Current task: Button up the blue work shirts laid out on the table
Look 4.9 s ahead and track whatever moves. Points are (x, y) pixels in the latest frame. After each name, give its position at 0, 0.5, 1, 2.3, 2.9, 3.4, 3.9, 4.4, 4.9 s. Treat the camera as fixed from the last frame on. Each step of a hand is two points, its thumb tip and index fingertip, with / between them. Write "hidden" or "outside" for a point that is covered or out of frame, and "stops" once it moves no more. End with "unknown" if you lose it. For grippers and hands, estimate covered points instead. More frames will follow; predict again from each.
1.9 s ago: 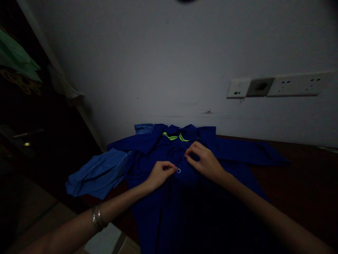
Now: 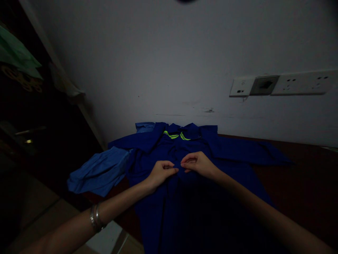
dark blue work shirt with reflective stripes: (187, 183) (187, 185) (187, 185) (187, 185) (183, 178) (182, 176) (182, 176) (181, 175) (186, 164)
left hand: (180, 170)/(177, 172) (180, 169)/(176, 170) (176, 163)/(175, 164) (177, 168)/(172, 161) (165, 165)/(166, 165) (140, 156)/(143, 154) (137, 157)/(139, 155) (145, 151)/(147, 151) (164, 111)/(167, 106)
right hand: (180, 167)/(182, 165) (180, 167)/(179, 167) (177, 172)/(175, 161) (183, 167)/(176, 160) (187, 151)/(185, 154) (195, 131)/(195, 129) unknown

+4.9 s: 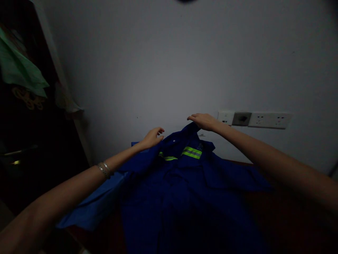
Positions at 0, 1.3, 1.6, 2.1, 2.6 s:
dark blue work shirt with reflective stripes: (182, 190) (189, 210) (188, 211) (187, 217) (185, 223)
left hand: (163, 138)/(165, 133) (172, 146)/(171, 148) (167, 131)/(167, 133) (168, 124)/(171, 125) (182, 119)/(185, 119)
right hand: (196, 122)/(188, 120) (216, 106)/(208, 101) (221, 108)/(213, 104) (211, 117)/(208, 113) (183, 132)/(188, 122)

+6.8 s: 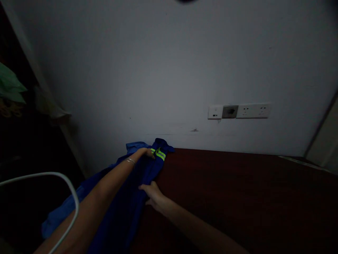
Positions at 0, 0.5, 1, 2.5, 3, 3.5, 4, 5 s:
dark blue work shirt with reflective stripes: (129, 194) (130, 193) (127, 195) (122, 188) (122, 188) (122, 188) (122, 188) (137, 182)
left hand: (160, 155)/(156, 149) (157, 161)/(152, 152) (162, 162)/(160, 152) (203, 176)/(200, 168) (203, 176)/(200, 168) (204, 176)/(200, 169) (204, 177)/(200, 169) (153, 141)/(153, 139)
right hand: (140, 188)/(144, 184) (162, 190)/(164, 176) (212, 183)/(207, 173) (226, 185)/(225, 178) (227, 185)/(225, 178) (227, 186)/(225, 179) (226, 185)/(225, 179) (212, 180)/(207, 179)

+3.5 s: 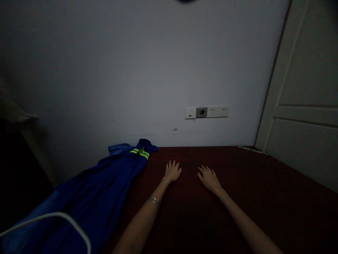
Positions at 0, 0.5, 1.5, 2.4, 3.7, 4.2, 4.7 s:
dark blue work shirt with reflective stripes: (103, 194) (103, 194) (120, 184) (118, 175) (125, 135) (151, 107) (156, 114)
left hand: (181, 168)/(179, 163) (181, 169)/(179, 163) (137, 142)/(137, 140) (137, 126)/(138, 126) (123, 59)/(125, 59) (140, 37)/(140, 45) (145, 27)/(147, 40)
right hand: (199, 173)/(198, 168) (199, 172)/(198, 168) (187, 169)/(184, 170) (166, 142)/(162, 138) (157, 83)/(156, 84) (175, 31)/(174, 36) unknown

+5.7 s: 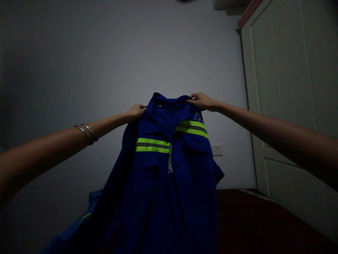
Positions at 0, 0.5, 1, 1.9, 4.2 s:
dark blue work shirt with reflective stripes: (169, 183) (163, 176) (178, 183) (182, 189) (180, 182)
left hand: (151, 109)/(150, 114) (149, 87)/(146, 86) (141, 87)/(139, 87) (137, 105)/(139, 107) (133, 96)/(127, 99)
right hand: (186, 102)/(188, 104) (208, 92)/(206, 94) unknown

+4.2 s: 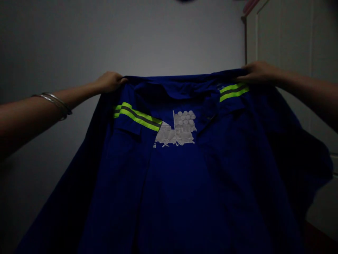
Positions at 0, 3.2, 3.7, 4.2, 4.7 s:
dark blue work shirt with reflective stripes: (182, 173) hidden (173, 152) (173, 156) (174, 162)

